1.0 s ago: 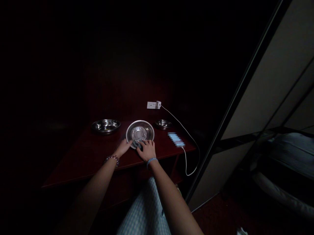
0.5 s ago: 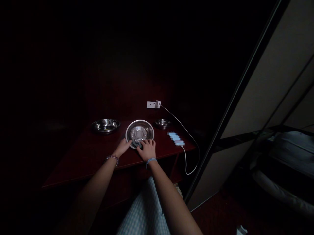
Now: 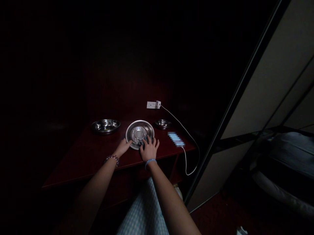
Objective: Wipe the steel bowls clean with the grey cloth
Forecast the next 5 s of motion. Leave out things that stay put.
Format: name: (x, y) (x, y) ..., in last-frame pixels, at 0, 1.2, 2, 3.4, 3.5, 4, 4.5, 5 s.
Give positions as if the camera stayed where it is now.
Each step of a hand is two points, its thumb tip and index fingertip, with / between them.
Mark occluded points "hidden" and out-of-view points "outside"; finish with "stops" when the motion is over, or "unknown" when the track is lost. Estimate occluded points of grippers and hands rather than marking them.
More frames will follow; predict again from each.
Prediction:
grey cloth: (143, 142) (141, 142) (142, 141) (143, 140) (143, 140) (136, 142) (137, 142) (143, 140)
left hand: (132, 140)/(134, 138) (137, 141)/(133, 135) (138, 143)/(133, 135) (132, 135)/(131, 140) (132, 135)/(131, 140) (132, 137)/(133, 139) stops

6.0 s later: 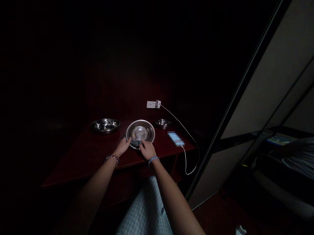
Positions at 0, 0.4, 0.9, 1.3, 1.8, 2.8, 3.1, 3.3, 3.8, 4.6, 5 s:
right hand: (140, 144)/(138, 142) (144, 139)/(144, 134) (148, 139)/(152, 132) (145, 142)/(143, 135) (139, 144)/(139, 139) (137, 148)/(137, 143) (137, 148)/(138, 142) (137, 148)/(138, 142) (137, 147)/(138, 142) (139, 146)/(139, 143) (137, 149)/(137, 142)

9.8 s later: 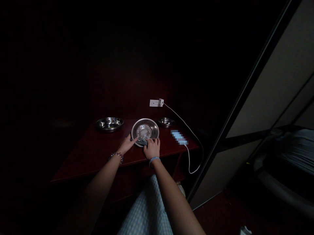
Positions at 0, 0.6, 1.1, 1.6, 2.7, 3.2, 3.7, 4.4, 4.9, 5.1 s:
round steel bowl: (145, 133) (145, 132) (145, 132) (145, 132) (144, 133) (141, 127) (137, 122) (140, 123) stops
grey cloth: (142, 142) (141, 142) (142, 142) (142, 142) (141, 143) (136, 142) (135, 130) (137, 130) (136, 132) (140, 134)
right hand: (145, 145)/(145, 140) (143, 146)/(143, 139) (144, 144)/(144, 139) (145, 145)/(144, 139) (143, 146)/(143, 141) (139, 148)/(139, 140) (137, 133)/(136, 125) (136, 135)/(136, 126) (138, 136)/(135, 130) (140, 135)/(137, 132)

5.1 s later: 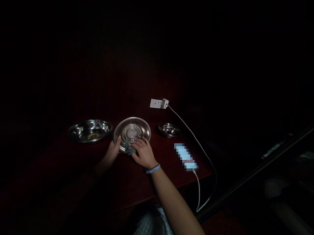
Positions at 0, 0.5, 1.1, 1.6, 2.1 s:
grey cloth: (130, 149) (137, 142) (130, 148) (126, 150) (135, 149)
right hand: (131, 151)/(128, 146) (139, 147)/(133, 141) (133, 151)/(129, 146) (131, 154)/(125, 147) (136, 149)/(132, 149)

